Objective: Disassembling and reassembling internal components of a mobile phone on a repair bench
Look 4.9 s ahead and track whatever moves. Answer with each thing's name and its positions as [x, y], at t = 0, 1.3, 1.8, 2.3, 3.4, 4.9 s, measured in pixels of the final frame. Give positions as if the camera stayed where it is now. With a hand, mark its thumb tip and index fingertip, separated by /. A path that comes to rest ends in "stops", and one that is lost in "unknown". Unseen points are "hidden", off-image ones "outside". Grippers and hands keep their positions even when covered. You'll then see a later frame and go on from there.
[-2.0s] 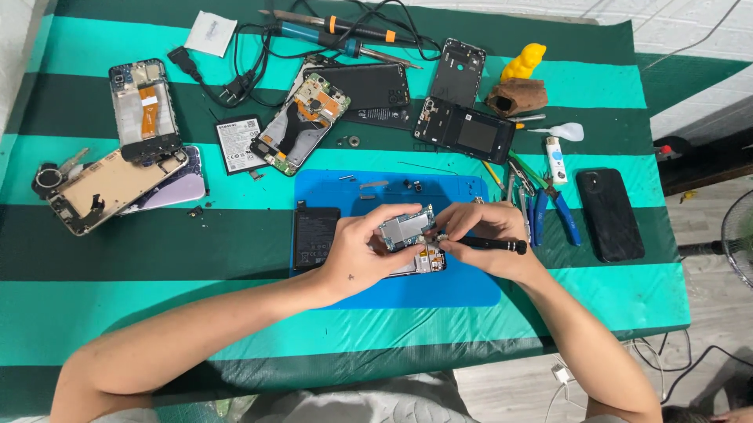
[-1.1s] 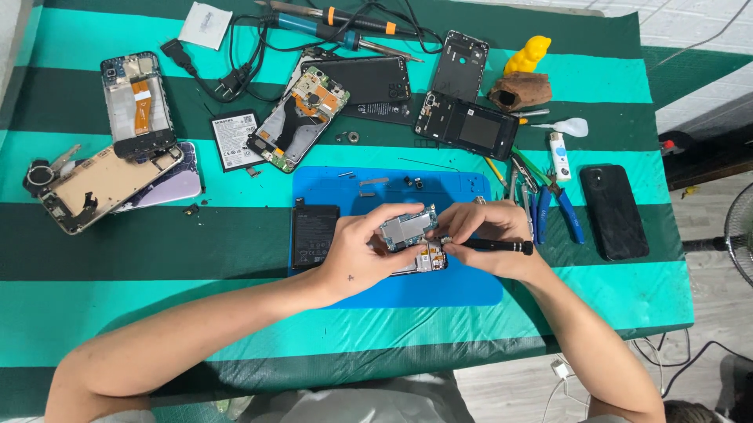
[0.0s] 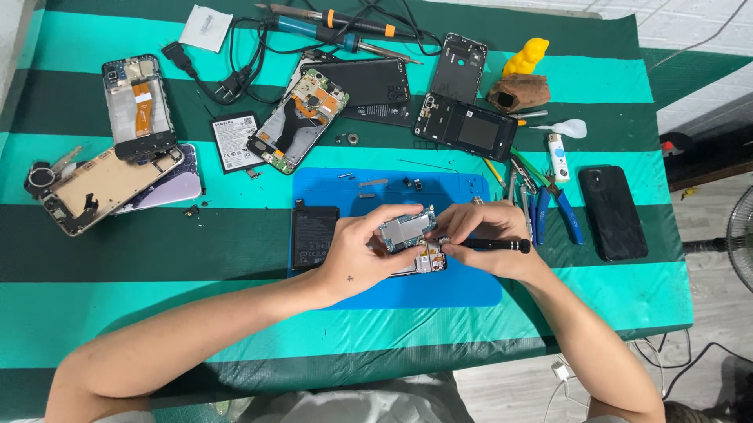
black precision screwdriver: [486, 244] [459, 260] [514, 185] [537, 167] [554, 171] [475, 240]
right hand: [443, 248]/[457, 246] [427, 247]/[428, 259] [492, 188]/[502, 187] [506, 180]/[528, 166] [531, 158]/[551, 164] [431, 246]/[464, 243]

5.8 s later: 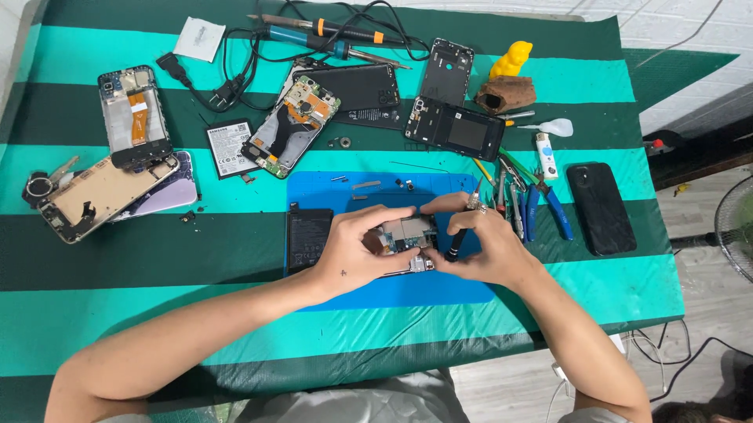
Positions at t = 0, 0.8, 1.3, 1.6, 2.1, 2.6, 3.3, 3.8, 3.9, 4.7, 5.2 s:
black precision screwdriver: [462, 230] [477, 226] [474, 214] [467, 214] [464, 213] [467, 213] stops
left hand: [413, 252]/[416, 209] [415, 239]/[393, 255] [417, 242]/[389, 257] [414, 243]/[406, 244] [411, 243]/[407, 232] [414, 246]/[412, 237] [412, 245]/[413, 236] [415, 243]/[417, 236] [414, 242]/[416, 235] [413, 239]/[413, 236] [413, 239]/[407, 242]
right hand: [426, 245]/[451, 233] [433, 236]/[462, 219] [434, 237]/[458, 212] [433, 247]/[453, 214] stops

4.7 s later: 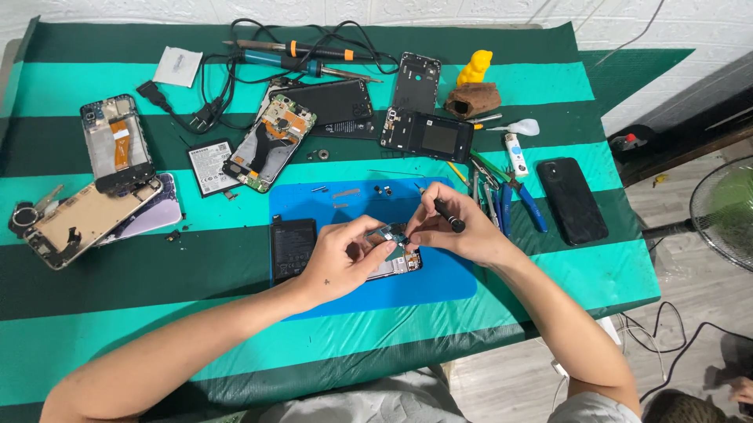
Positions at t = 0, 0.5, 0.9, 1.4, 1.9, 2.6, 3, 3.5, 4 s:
black precision screwdriver: [444, 210] [443, 208] [444, 210] [442, 210] [461, 215] [444, 234] [451, 242] stops
right hand: [413, 240]/[431, 215] [411, 243]/[431, 216] [410, 241]/[431, 216] [411, 237]/[429, 214] [451, 226]/[450, 224] [437, 245]/[423, 214] [422, 235]/[410, 228] [413, 235]/[401, 236] [411, 232]/[403, 238]

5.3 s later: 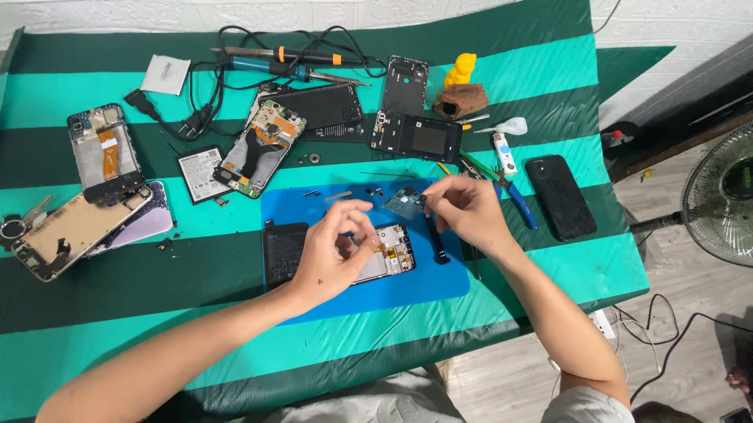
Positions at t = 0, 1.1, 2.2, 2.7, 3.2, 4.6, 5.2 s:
phone circuit board with silver shield: [406, 203] [375, 235] [375, 233] [374, 236] [377, 236] [372, 233] [374, 230]
left hand: [374, 237]/[372, 214] [379, 240]/[374, 249] [378, 247]/[374, 243] [376, 248]/[372, 246] [376, 248]/[375, 247] [378, 245]/[374, 240] [378, 245]/[375, 228]
right hand: [431, 200]/[423, 198] [405, 232]/[396, 232] [395, 234]/[385, 238] [397, 236]/[391, 241] [398, 235]/[393, 241] [401, 233]/[393, 242] [426, 197]/[424, 192]

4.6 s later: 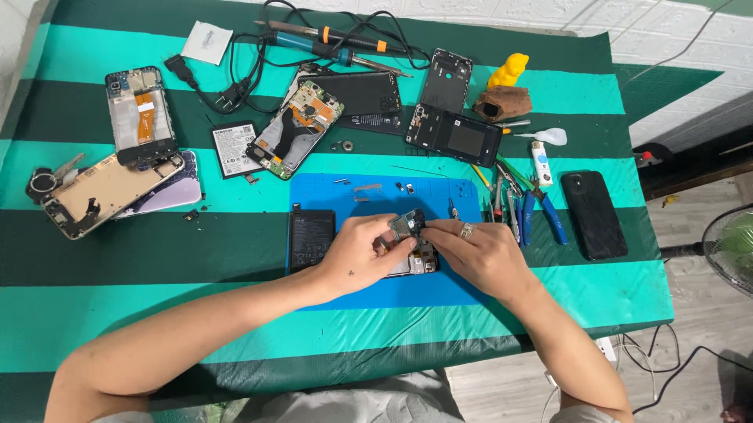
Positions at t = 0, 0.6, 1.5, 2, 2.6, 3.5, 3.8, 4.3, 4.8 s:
phone circuit board with silver shield: [406, 226] [407, 223] [411, 223] [410, 224] [410, 223] [409, 224] [409, 228] [410, 249] [409, 257]
tiny phone camera module: hidden [459, 193] [441, 187] stops
left hand: [410, 239]/[406, 233] [410, 238]/[408, 221] [410, 239]/[407, 216] [410, 240]/[408, 216] [410, 240]/[408, 216] [413, 231]/[412, 230] [415, 230]/[414, 231] [414, 238]/[428, 234] [429, 280]/[432, 225]
right hand: [436, 229]/[427, 238] [463, 196]/[462, 190] [451, 189]/[448, 184] [451, 185]/[449, 180] [431, 220]/[430, 222] [437, 227]/[429, 222] [434, 227]/[430, 230] [439, 244]/[435, 248] [461, 244]/[443, 247]

